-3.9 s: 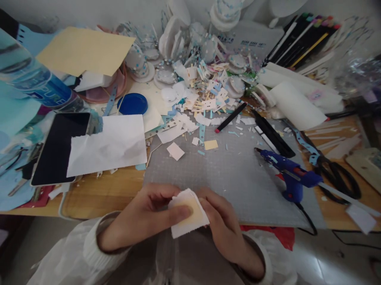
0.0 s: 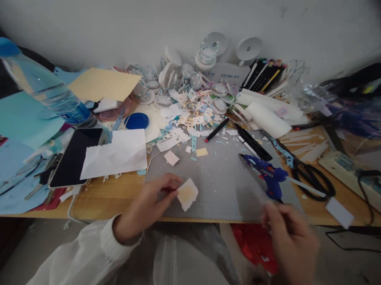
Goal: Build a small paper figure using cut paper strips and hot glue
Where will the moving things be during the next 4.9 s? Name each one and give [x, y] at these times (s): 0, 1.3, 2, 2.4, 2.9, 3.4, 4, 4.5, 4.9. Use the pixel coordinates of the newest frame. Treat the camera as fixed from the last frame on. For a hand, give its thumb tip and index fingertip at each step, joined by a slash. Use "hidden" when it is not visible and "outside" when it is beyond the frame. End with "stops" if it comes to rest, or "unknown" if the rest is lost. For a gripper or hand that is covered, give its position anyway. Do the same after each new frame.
blue hot glue gun: [267, 170] [280, 184] [235, 183] [233, 185] [231, 183] [226, 178] [266, 171] stops
torn white paper piece with yellow rectangle on it: [187, 194] [192, 186] [192, 186] [192, 186] [192, 186] [192, 186] [192, 186] [191, 186] [190, 183]
left hand: [179, 190]/[183, 184] [189, 205]/[191, 189] [191, 206]/[194, 185] [190, 206]/[195, 186] [190, 207]/[194, 186] [190, 208]/[193, 187] [177, 192]/[182, 182] [184, 184]/[185, 184] [184, 176]/[182, 174]
right hand: [265, 205]/[266, 214] [256, 185]/[270, 197] [231, 187]/[238, 186] [230, 189]/[237, 187] [229, 187]/[234, 186] [226, 182]/[230, 181] [257, 176]/[268, 176] [272, 201]/[286, 199] [225, 196]/[230, 183]

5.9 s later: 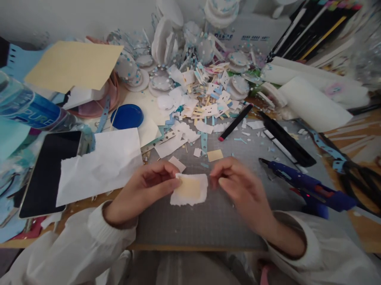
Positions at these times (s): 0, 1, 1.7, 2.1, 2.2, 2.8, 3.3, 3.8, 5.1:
torn white paper piece with yellow rectangle on it: [189, 189] [191, 210] [190, 210] [189, 218] [189, 218] [190, 212] [186, 214] [181, 198] [188, 212]
left hand: [183, 181]/[180, 181] [192, 203]/[193, 199] [188, 199]/[184, 206] [189, 207]/[184, 217] [189, 207]/[184, 217] [190, 200]/[189, 206] [191, 198]/[186, 207] [176, 178]/[174, 188] [184, 193]/[182, 202]
right hand: [217, 178]/[214, 178] [191, 196]/[194, 197] [197, 191]/[198, 201] [191, 203]/[195, 205] [191, 204]/[195, 206] [190, 201]/[196, 206] [185, 210]/[196, 205] [203, 190]/[198, 193] [201, 193]/[206, 212]

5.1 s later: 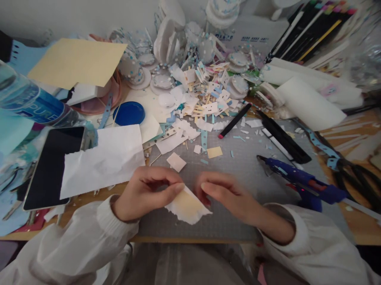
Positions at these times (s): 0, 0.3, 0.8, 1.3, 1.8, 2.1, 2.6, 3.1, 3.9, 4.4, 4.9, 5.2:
torn white paper piece with yellow rectangle on it: [188, 205] [189, 210] [186, 210] [186, 194] [193, 197] [192, 201] [186, 202] [186, 194] [188, 194] [187, 193] [189, 184] [183, 183]
left hand: [185, 185]/[183, 194] [187, 189]/[185, 199] [193, 193]/[188, 201] [186, 185]/[184, 189] [188, 187]/[186, 192] [187, 191]/[185, 195] [186, 189]/[187, 195] [187, 183]/[188, 189] [188, 185]/[188, 191] [188, 185]/[190, 189] [188, 175]/[192, 176] [184, 169]/[185, 176]
right hand: [201, 185]/[206, 204] [192, 200]/[203, 213] [190, 204]/[197, 210] [194, 189]/[196, 189] [198, 183]/[197, 181] [197, 185]/[199, 187] [194, 189]/[197, 192] [195, 189]/[197, 189] [195, 186]/[198, 187] [196, 185]/[196, 189] [199, 184]/[190, 175] [195, 197]/[181, 178]

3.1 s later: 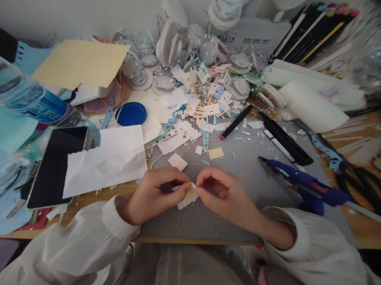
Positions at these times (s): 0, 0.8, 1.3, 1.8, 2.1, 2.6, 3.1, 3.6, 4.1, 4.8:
torn white paper piece with yellow rectangle on it: [188, 195] [189, 194] [188, 194] [191, 185] [184, 184] [189, 197] [193, 199] [197, 191] [197, 184] [193, 183]
left hand: [189, 184]/[190, 190] [189, 185]/[189, 192] [190, 186]/[192, 190] [189, 176]/[193, 176] [186, 170]/[187, 176] [189, 180]/[191, 186] [192, 186]/[190, 188] [195, 187]/[195, 185] [189, 181]/[186, 179] [185, 181]/[177, 181]
right hand: [196, 190]/[199, 190] [197, 187]/[200, 188] [197, 186]/[198, 190] [200, 185]/[192, 176] [197, 198]/[183, 179] [197, 184]/[209, 202] [199, 188]/[206, 200] [200, 183]/[199, 184] [209, 179]/[206, 178] [219, 170]/[213, 171]

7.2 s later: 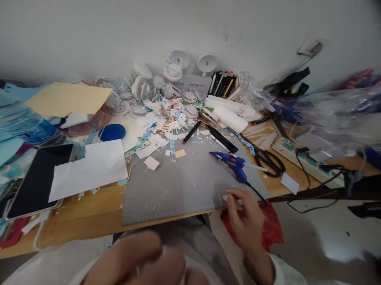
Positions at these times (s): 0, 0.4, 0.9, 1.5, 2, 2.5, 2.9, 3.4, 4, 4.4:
blue hot glue gun: [230, 162] [230, 162] [230, 162] [230, 162] [233, 162] [210, 185] [206, 187] [208, 188] [209, 179] [204, 178]
torn white paper piece with yellow rectangle on it: [227, 197] [202, 205] [198, 203] [177, 183] [171, 183] stops
right hand: [231, 199]/[229, 194] [215, 173]/[211, 175] [242, 180]/[238, 179] [253, 186]/[259, 179] [230, 171]/[234, 167] [207, 190]/[210, 186] [205, 193]/[209, 190] [209, 192]/[209, 189] [204, 183]/[209, 181] [203, 182]/[207, 180]

